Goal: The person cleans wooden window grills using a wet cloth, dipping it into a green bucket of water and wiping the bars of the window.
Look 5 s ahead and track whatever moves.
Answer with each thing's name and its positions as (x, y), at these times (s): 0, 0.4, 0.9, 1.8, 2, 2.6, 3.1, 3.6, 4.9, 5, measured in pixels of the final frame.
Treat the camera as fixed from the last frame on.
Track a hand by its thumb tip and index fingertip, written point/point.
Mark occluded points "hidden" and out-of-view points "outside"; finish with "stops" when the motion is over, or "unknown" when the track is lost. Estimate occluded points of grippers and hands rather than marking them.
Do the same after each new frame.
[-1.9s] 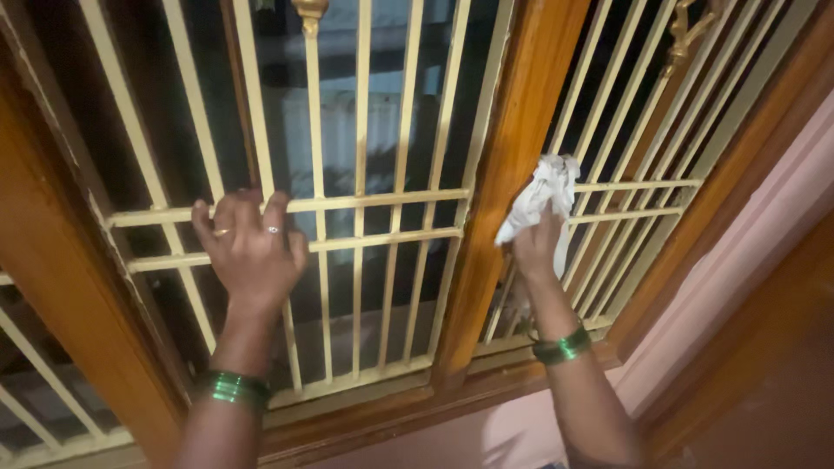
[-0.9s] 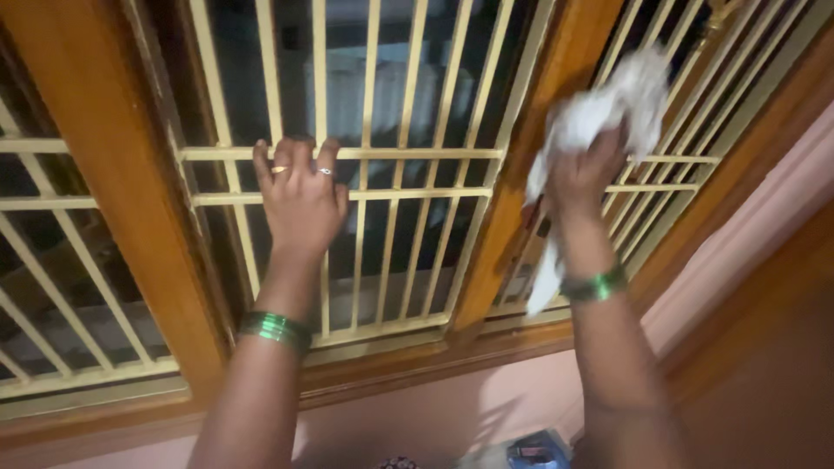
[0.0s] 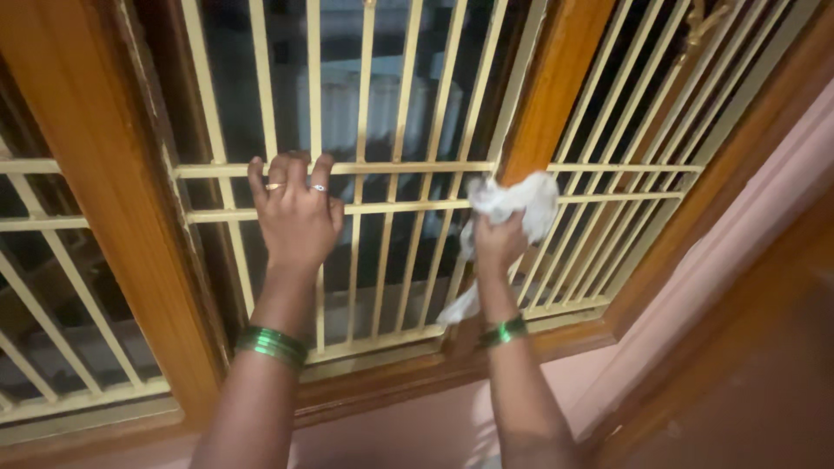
white cleaning cloth: (511, 208) (472, 311) (488, 307) (480, 343) (487, 346) (507, 349) (550, 338) (538, 329) (535, 343) (547, 345)
left hand: (327, 194)/(325, 157) (325, 194)/(322, 156) (320, 196)/(317, 161) (322, 192)/(319, 167) (322, 198)/(319, 173) (312, 199)/(308, 176) (316, 202)/(316, 175) (310, 200)/(312, 176) (309, 208)/(295, 167) (308, 210)/(296, 168)
right hand: (484, 206)/(505, 200) (447, 302)/(455, 298) (497, 282)/(489, 275) (458, 332)/(469, 331) (471, 344)/(479, 340) (527, 347)/(507, 338) (592, 340)/(577, 327) (552, 333)/(553, 314) (523, 312)/(531, 291) (533, 309)/(546, 288)

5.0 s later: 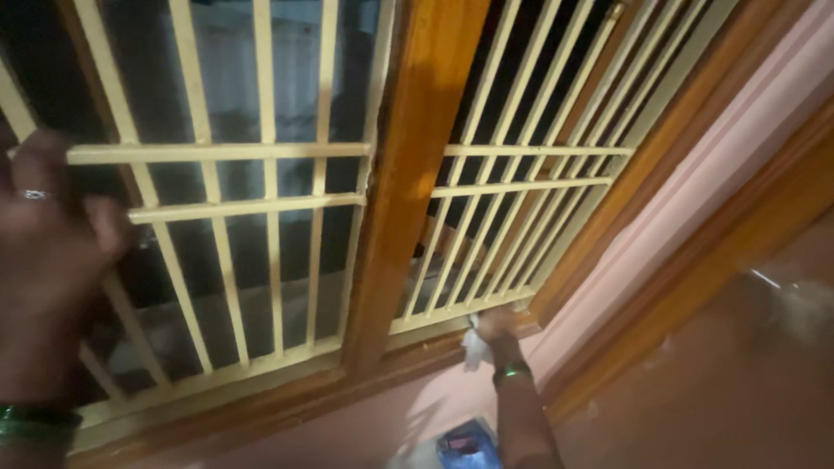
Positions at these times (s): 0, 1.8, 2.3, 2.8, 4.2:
white cleaning cloth: (477, 343) (524, 336) (451, 369) (243, 465) outside
left hand: (108, 210)/(71, 151) (74, 191)/(47, 157) (146, 183)/(100, 126) (195, 425)/(154, 401) outside
right hand: (464, 304)/(478, 281) (540, 312)/(556, 318) (468, 346)/(475, 352) (258, 432)/(252, 422) (215, 459)/(193, 428)

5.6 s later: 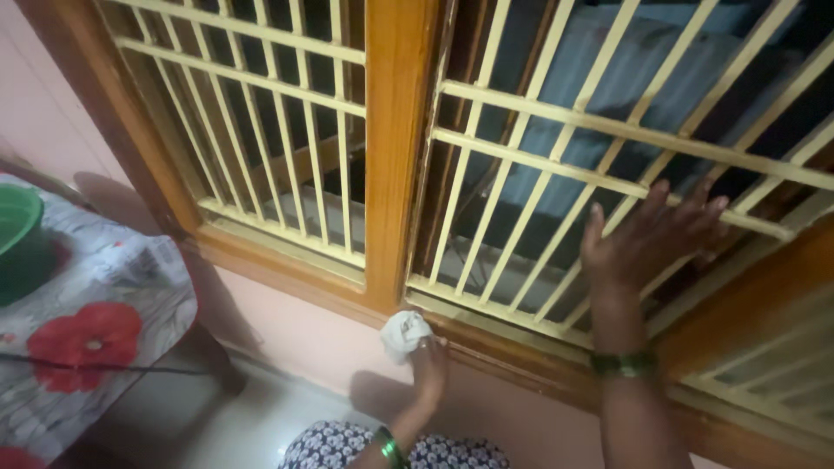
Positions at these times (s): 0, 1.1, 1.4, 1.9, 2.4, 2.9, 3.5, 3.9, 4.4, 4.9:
white cleaning cloth: (405, 335) (297, 265) (334, 283) (279, 258) (316, 273) (321, 263) (327, 274) (340, 306) (441, 261) (439, 295)
left hand: (442, 343)/(436, 345) (333, 279)/(324, 272) (362, 304)/(359, 295) (306, 261)/(304, 251) (365, 294)/(364, 276) (357, 284)/(362, 267) (361, 293)/(363, 288) (352, 334)/(356, 329) (468, 277)/(443, 247) (450, 295)/(434, 275)
right hand: (598, 214)/(665, 195) (612, 211)/(672, 198) (610, 212)/(668, 194) (614, 217)/(679, 200) (615, 215)/(678, 200) (612, 211)/(684, 194) (607, 214)/(674, 197) stops

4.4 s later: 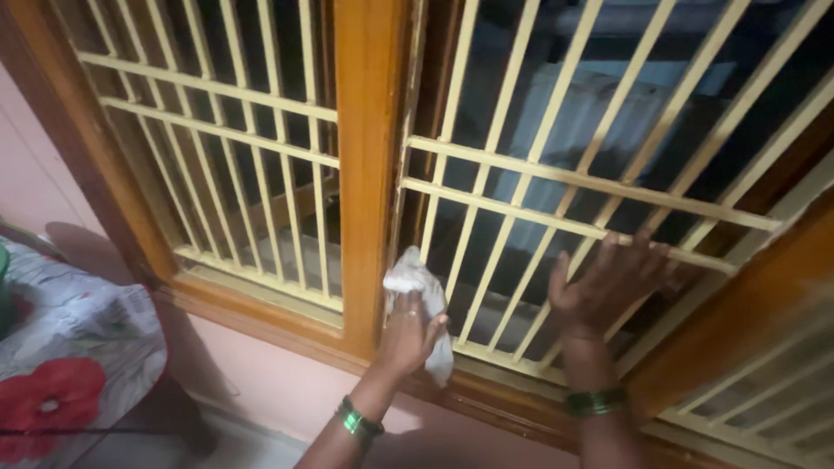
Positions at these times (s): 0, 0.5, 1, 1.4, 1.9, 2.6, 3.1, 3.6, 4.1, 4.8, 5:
white cleaning cloth: (417, 297) (417, 331) (411, 324) (402, 313) (416, 355) (422, 318) (434, 345) (501, 368) (484, 389) (528, 358) (521, 359)
left hand: (444, 312)/(419, 283) (427, 331)/(412, 311) (396, 321)/(405, 319) (398, 340)/(405, 323) (414, 379)/(417, 357) (429, 338)/(438, 322) (431, 375)/(440, 362) (525, 373)/(543, 357) (515, 393)/(533, 391) (546, 377)/(550, 349) (536, 383)/(542, 362)
right hand: (564, 254)/(614, 236) (568, 251)/(617, 235) (568, 252)/(618, 236) (568, 248)/(617, 233) (568, 246)/(618, 229) (568, 249)/(618, 232) (564, 241)/(615, 224) (577, 237)/(608, 221) (575, 237)/(608, 222) (586, 234)/(613, 223) (586, 235)/(611, 225)

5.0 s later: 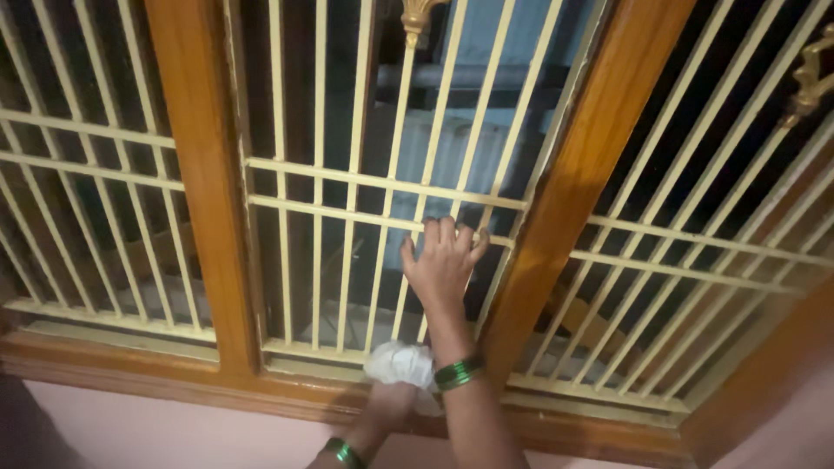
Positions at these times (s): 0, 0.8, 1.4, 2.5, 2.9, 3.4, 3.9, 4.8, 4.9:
white cleaning cloth: (403, 369) (415, 378) (338, 271) (323, 141) (356, 4) (361, 35) (350, 146) (323, 82) (335, 106)
left hand: (417, 388)/(421, 367) (465, 390)/(460, 374) (361, 285)/(366, 258) (361, 128)/(351, 103) outside (372, 9)/outside (360, 146)/(344, 127) (341, 84)/(315, 56) (340, 98)/(319, 79)

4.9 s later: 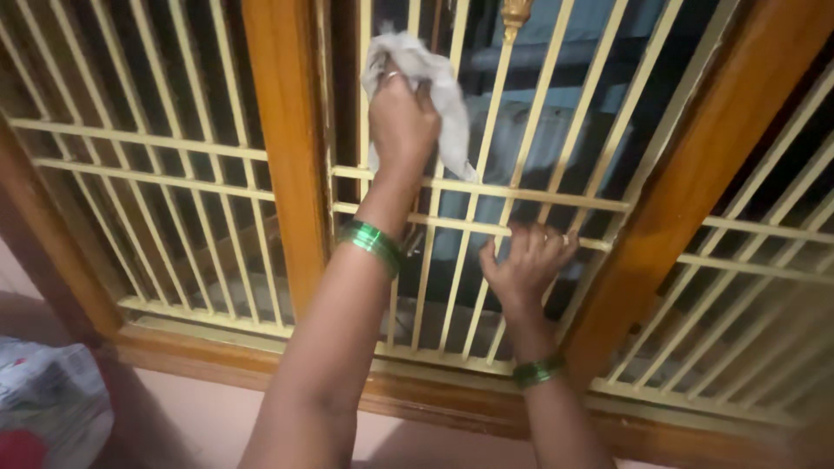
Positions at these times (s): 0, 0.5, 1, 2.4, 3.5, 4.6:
white cleaning cloth: (420, 94) (412, 132) (400, 237) (369, 377) (392, 406) (334, 364)
left hand: (425, 85)/(404, 67) (408, 134)/(396, 127) (404, 255)/(414, 234) (375, 378)/(379, 357) (335, 255)/(276, 209) (327, 151)/(280, 102)
right hand: (493, 238)/(513, 226) (493, 236)/(517, 224) (492, 238)/(517, 227) (434, 302)/(457, 279) (388, 362)/(383, 358) (345, 283)/(355, 285)

